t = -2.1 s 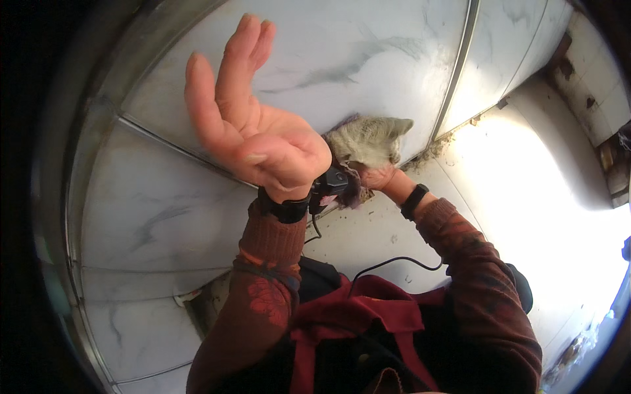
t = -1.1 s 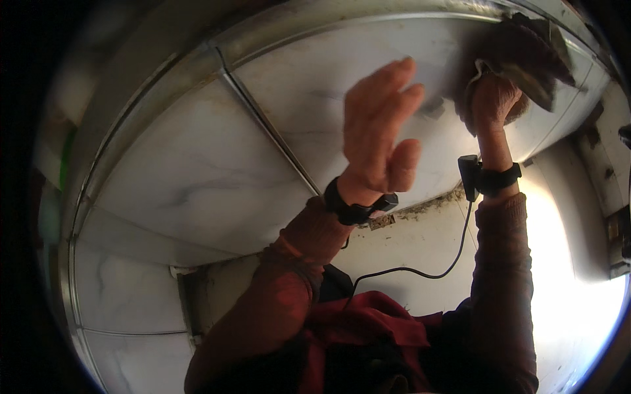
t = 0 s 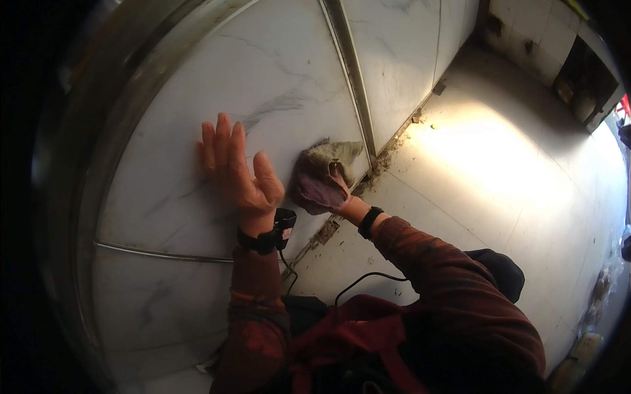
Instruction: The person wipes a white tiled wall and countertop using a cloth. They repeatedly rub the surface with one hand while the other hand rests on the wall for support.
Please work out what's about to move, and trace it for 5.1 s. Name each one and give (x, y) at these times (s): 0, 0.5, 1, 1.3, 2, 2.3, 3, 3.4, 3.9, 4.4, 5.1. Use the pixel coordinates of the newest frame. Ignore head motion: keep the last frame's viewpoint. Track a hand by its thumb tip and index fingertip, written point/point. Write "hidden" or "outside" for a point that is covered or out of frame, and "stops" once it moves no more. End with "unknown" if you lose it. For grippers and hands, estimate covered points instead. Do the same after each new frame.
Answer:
purple and gray-green cloth: (321, 176) (378, 112) (366, 116) (327, 194) (303, 224) (350, 172) (360, 169) (314, 222) (361, 176) (366, 175) (366, 167)
left hand: (258, 155)/(236, 124) (262, 141)/(237, 114) (260, 142)/(229, 116) (261, 139)/(226, 113) (274, 125)/(246, 101) (275, 127)/(249, 102) (276, 121)/(255, 98) (277, 122)/(255, 101) (285, 122)/(262, 99) (274, 124)/(247, 97) (270, 122)/(253, 96)
right hand: (317, 163)/(300, 158) (378, 115)/(375, 103) (342, 125)/(352, 110) (302, 207)/(305, 187) (281, 241)/(280, 230) (328, 175)/(325, 179) (345, 182)/(346, 177) (299, 243)/(299, 246) (351, 201)/(352, 198) (354, 179)/(357, 181) (367, 161)/(369, 162)

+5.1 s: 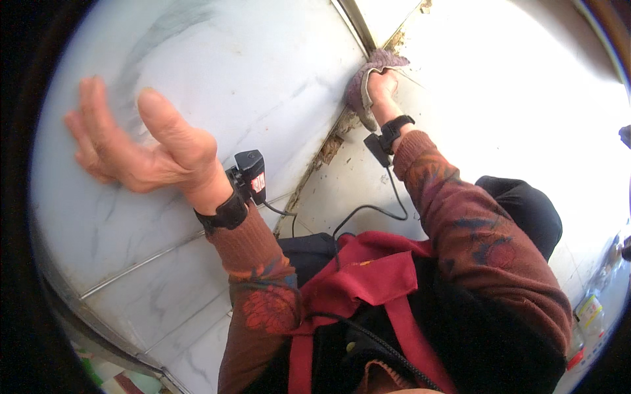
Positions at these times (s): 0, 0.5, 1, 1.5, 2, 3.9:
purple and gray-green cloth: (371, 75) (365, 59) (339, 99) (347, 85) (361, 69) (329, 140)
left hand: (147, 91)/(108, 71) (152, 92)/(103, 76) (155, 89)/(106, 76) (163, 78)/(113, 62) (158, 85)/(108, 73) unknown
right hand: (371, 68)/(374, 68) (365, 56)/(369, 48) (339, 94)/(342, 89) (346, 83)/(349, 81) (360, 66)/(365, 64) (325, 147)/(326, 151)

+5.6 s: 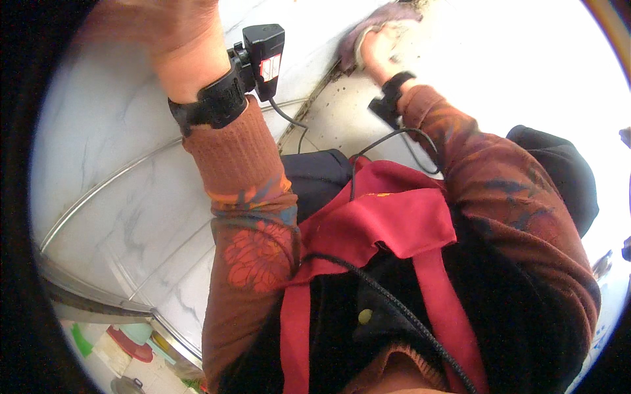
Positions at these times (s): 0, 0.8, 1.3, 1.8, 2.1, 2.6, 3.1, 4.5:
purple and gray-green cloth: (372, 27) outside (355, 31) (343, 49) outside outside hidden outside
right hand: (373, 35)/(373, 37) (375, 18)/(382, 10) (363, 21)/(362, 20) (345, 46)/(350, 44) outside outside unknown

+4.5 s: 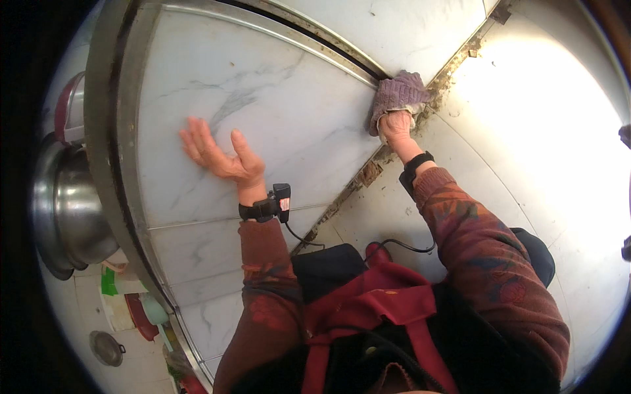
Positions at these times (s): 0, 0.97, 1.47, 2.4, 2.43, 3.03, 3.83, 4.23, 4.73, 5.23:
purple and gray-green cloth: (399, 98) (413, 105) (355, 50) (364, 72) (369, 75) (411, 101) (387, 88) (414, 106) outside (341, 32)
left hand: (235, 131)/(201, 119) (232, 136)/(194, 126) (243, 134)/(199, 123) (243, 140)/(195, 129) (244, 140)/(195, 129) (245, 135)/(196, 123) (241, 134)/(192, 126) (251, 136)/(202, 124) stops
right hand: (380, 108)/(383, 97) (398, 108)/(409, 99) (333, 46)/(344, 24) (330, 85)/(332, 56) (337, 87)/(340, 59) (393, 102)/(403, 86) (364, 102)/(369, 88) (394, 111)/(401, 107) outside (318, 43)/(317, 16)

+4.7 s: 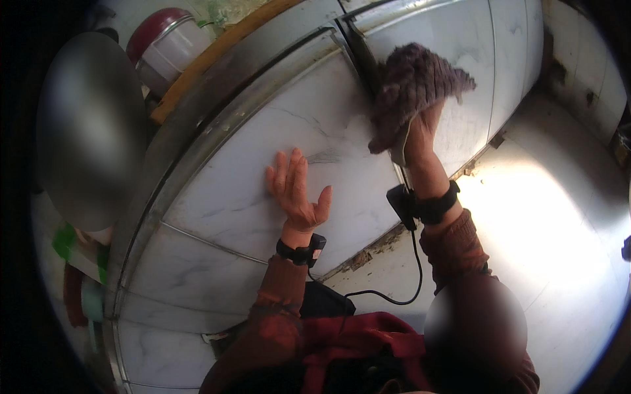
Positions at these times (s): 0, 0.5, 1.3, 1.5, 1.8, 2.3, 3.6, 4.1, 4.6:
purple and gray-green cloth: (415, 91) (400, 136) (265, 121) (258, 137) (346, 69) (246, 150) (355, 72) (397, 46) (456, 28)
left hand: (329, 186)/(300, 156) (327, 187)/(299, 157) (325, 192)/(319, 176) (323, 200)/(319, 183) (317, 202)/(313, 186) (336, 207)/(325, 183) (373, 238)/(378, 236) (365, 224)/(367, 221) (359, 213)/(360, 211)
right hand: (394, 80)/(401, 64) (381, 137)/(388, 117) (231, 140)/(221, 120) (242, 153)/(223, 128) (320, 81)/(310, 54) (240, 167)/(225, 134) (334, 73)/(337, 50) (376, 49)/(383, 25) (441, 21)/(443, 6)

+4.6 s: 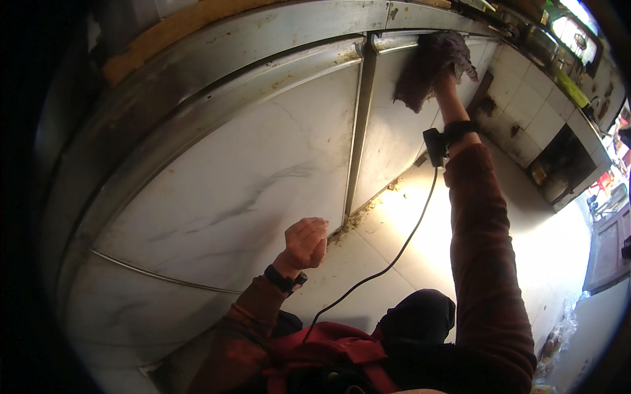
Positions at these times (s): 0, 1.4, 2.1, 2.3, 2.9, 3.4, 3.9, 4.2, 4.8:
purple and gray-green cloth: (434, 65) (339, 133) (284, 126) (295, 150) (132, 213) (136, 196) (125, 209) (87, 256) (62, 297)
left hand: (323, 234)/(325, 232) (335, 233)/(331, 234) (325, 236)/(323, 233) (292, 276)/(298, 260) (152, 224)/(123, 209) (147, 200)/(111, 184) (135, 209)/(106, 187) (93, 249)/(72, 236) unknown
right hand: (423, 55)/(431, 43) (336, 130)/(326, 112) (296, 126)/(297, 101) (306, 177)/(297, 159) (162, 229)/(138, 214) (156, 221)/(130, 214) (146, 198)/(120, 181) (100, 248)/(76, 244) unknown

